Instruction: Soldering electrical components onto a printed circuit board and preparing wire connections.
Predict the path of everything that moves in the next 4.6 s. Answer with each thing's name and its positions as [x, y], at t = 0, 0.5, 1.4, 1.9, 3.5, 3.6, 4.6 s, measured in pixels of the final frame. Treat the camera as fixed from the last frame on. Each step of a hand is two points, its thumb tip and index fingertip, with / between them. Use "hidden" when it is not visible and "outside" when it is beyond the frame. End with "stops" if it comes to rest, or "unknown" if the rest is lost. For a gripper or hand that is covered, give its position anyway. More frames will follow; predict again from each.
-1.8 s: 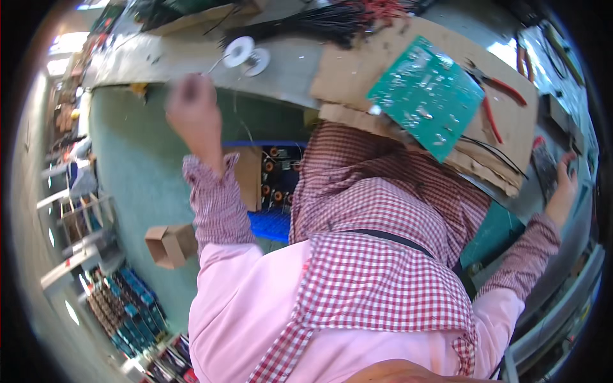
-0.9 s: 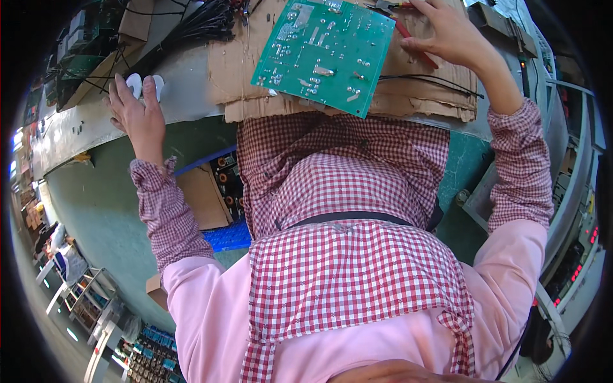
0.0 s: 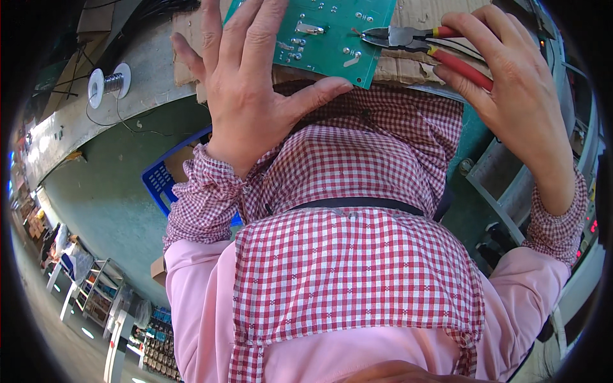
green circuit board: [321, 34] [332, 41] [327, 47] [330, 53] hidden hidden hidden
red-handled cutting pliers: [426, 43] [423, 46] [385, 26] [386, 30] outside stops
left hand: [343, 84]/outside [353, 72]/[347, 19] [332, 77]/[300, 13] [334, 62]/[330, 17] unknown
right hand: [436, 22]/outside [446, 50]/[448, 14] [434, 61]/[423, 26] [438, 62]/[439, 36] unknown

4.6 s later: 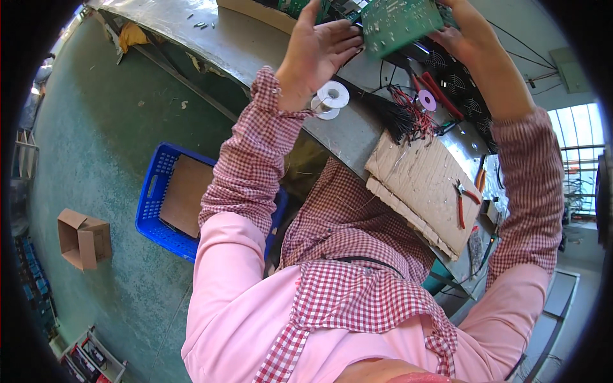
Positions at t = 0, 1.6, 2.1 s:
green circuit board with capacitors and coil: hidden [259, 234] [250, 249]
left hand: [315, 2]/[359, 24] [251, 260]/[248, 263] [262, 266]/[254, 253]
right hand: outside [450, 67]/[447, 65] [343, 221]/[345, 220]

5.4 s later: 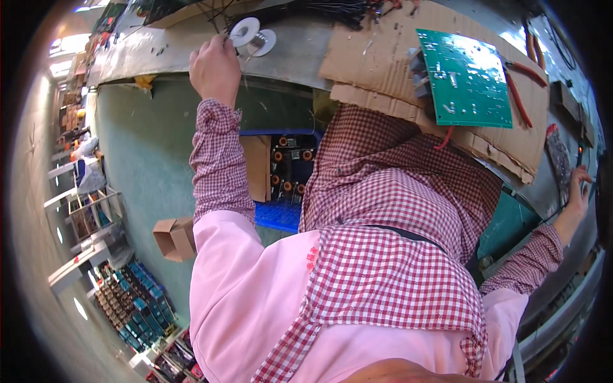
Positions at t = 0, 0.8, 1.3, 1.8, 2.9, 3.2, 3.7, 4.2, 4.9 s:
soldering iron with green and black handle: [580, 170] [598, 164] [532, 104] [515, 105] [507, 111] [507, 115] [509, 127] [515, 140] [511, 137]
length of silver solder wire: [226, 38] [341, 55] [451, 107] [441, 90] [440, 91] [440, 90] [433, 87] [446, 114] [450, 112]
left hand: [227, 43]/[222, 38] [336, 93]/[347, 81] [417, 107]/[426, 98] [404, 83]/[415, 76] [403, 85]/[414, 76] [405, 84]/[416, 76] [404, 84]/[413, 75] [415, 103]/[425, 97] [419, 104]/[431, 97]

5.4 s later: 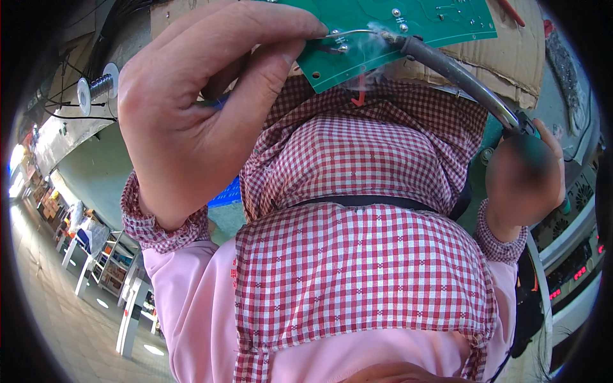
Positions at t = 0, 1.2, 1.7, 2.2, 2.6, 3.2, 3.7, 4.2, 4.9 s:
soldering iron with green and black handle: [519, 129] [540, 104] [561, 104] [554, 116] [549, 117] [513, 104] [515, 99] [544, 104] [546, 103]
length of silver solder wire: [350, 33] [112, 91] [85, 114] hidden hidden hidden hidden hidden hidden
short red wire: [361, 94] [361, 94] [361, 94] [361, 94] [361, 94] hidden hidden [140, 22] hidden
left hand: [277, 51]/[302, 24] [110, 122]/[100, 124] [78, 115]/[77, 118] [98, 77]/[71, 91] [360, 92]/[352, 71] [357, 67]/[353, 75] [346, 69]/[350, 69] [187, 44]/[182, 55] [333, 90]/[326, 76]
right hand: [565, 164]/[531, 106] [577, 148]/[548, 84] [580, 145]/[565, 97] [577, 153]/[560, 101] [575, 157]/[556, 102] [556, 137]/[522, 85] [562, 130]/[525, 79] [572, 137]/[549, 90] [575, 138]/[549, 85]

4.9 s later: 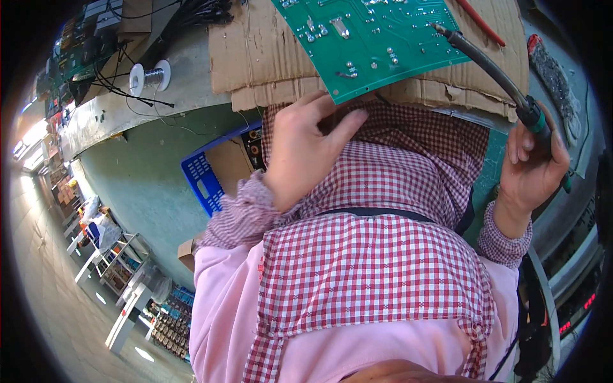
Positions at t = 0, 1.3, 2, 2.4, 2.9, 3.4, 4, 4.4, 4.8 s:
green circuit board with capacitors and coil: [369, 36] [369, 36] [369, 36] [369, 36] [369, 36] [369, 36] [374, 24] [369, 41] [373, 44]
soldering iron with green and black handle: [529, 113] [489, 79] [485, 73] [486, 72] [487, 71] [527, 87] [548, 126] [551, 144] [552, 146]
left hand: [353, 113]/[349, 102] [368, 97]/[371, 101] [368, 97]/[374, 96] [368, 97]/[373, 96] [370, 102]/[373, 100] [305, 148]/[293, 153] outside [397, 7]/outside [411, 35]/[347, 14]
right hand: [558, 137]/[531, 96] [536, 95]/[498, 60] [535, 89]/[495, 56] [534, 88]/[494, 55] [537, 87]/[498, 53] [564, 107]/[528, 66] [573, 157]/[552, 116] [572, 173]/[558, 136] [571, 178]/[558, 139]

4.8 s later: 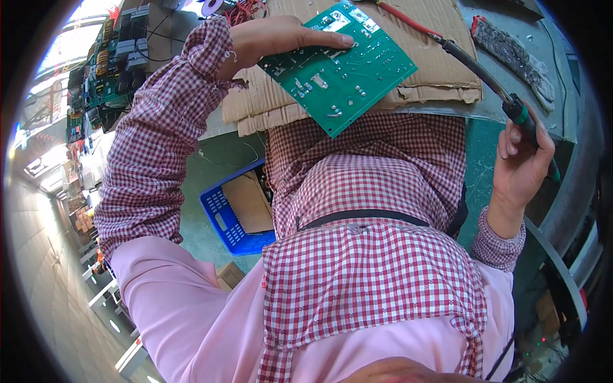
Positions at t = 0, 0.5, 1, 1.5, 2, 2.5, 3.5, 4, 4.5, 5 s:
green circuit board with capacitors and coil: [337, 69] [325, 65] [291, 58] [301, 70] [289, 68] stops
soldering iron with green and black handle: [514, 108] [517, 114] [457, 86] [462, 84] [458, 82] [457, 80] [458, 71] [461, 65] [460, 54] [458, 53]
left hand: [351, 53]/[316, 49] [308, 49]/[311, 64] [271, 49]/[279, 46] [266, 54]/[276, 52] [237, 69]/[271, 31] [238, 68]/[270, 32] [240, 68]/[272, 34] stops
right hand: [544, 130]/[519, 98] [548, 136]/[521, 104] [494, 91]/[464, 72] [495, 83]/[466, 69] [490, 87]/[466, 66] [486, 92]/[466, 65] [489, 82]/[463, 56] [491, 66]/[463, 49] [487, 47]/[461, 42] [485, 51]/[460, 45]

